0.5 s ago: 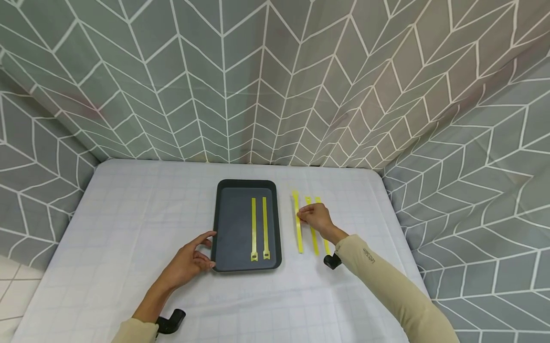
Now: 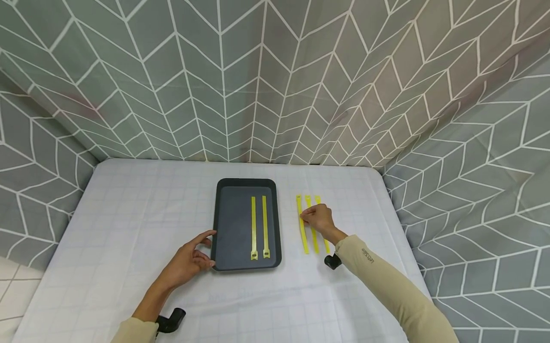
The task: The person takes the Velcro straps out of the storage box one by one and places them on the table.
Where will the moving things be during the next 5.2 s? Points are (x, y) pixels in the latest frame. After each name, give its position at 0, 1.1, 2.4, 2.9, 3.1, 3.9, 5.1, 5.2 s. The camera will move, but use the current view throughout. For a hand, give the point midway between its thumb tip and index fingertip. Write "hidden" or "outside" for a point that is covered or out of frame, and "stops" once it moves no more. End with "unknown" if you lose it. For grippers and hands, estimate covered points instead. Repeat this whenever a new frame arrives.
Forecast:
right hand: (300, 217) (302, 218) (301, 209) (295, 201) (290, 200) (263, 218) (250, 233) (250, 233)

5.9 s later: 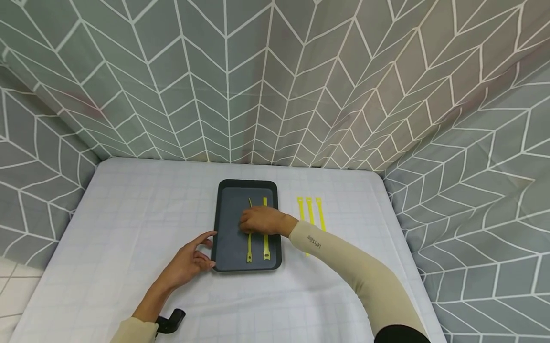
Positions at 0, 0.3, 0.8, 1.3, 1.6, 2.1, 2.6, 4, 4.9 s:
yellow Velcro strap: (250, 231) (248, 231) (246, 227) (241, 213) (248, 208) (263, 202) (279, 204) (293, 225) (293, 226)
right hand: (247, 234) (242, 235) (241, 230) (239, 214) (243, 210) (260, 203) (275, 201) (293, 222) (293, 225)

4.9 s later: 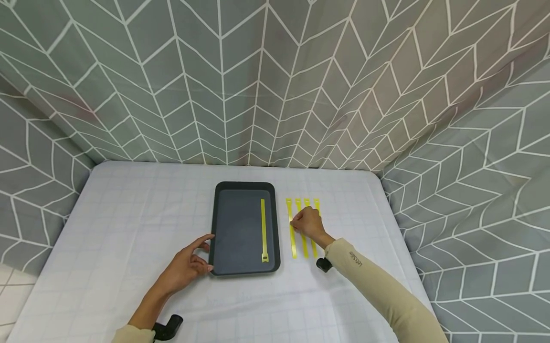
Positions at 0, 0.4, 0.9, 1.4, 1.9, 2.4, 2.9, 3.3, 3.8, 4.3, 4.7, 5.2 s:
yellow Velcro strap: (264, 231) (264, 231) (264, 231) (264, 231) (264, 231) (264, 231) (264, 231) (263, 230) (264, 231) (257, 232) (251, 225) (253, 214)
right hand: (291, 226) (290, 223) (288, 214) (275, 213) (263, 222) (257, 233) (259, 240) (260, 239) (262, 237) (254, 237) (248, 230) (248, 217)

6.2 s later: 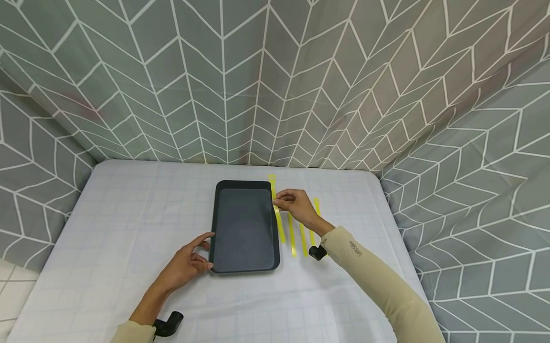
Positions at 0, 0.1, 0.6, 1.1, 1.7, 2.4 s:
yellow Velcro strap: (277, 209) (278, 208) (285, 212) (284, 222) (282, 227) hidden
right hand: (272, 202) (275, 201) (283, 207) (283, 216) (280, 222) unknown

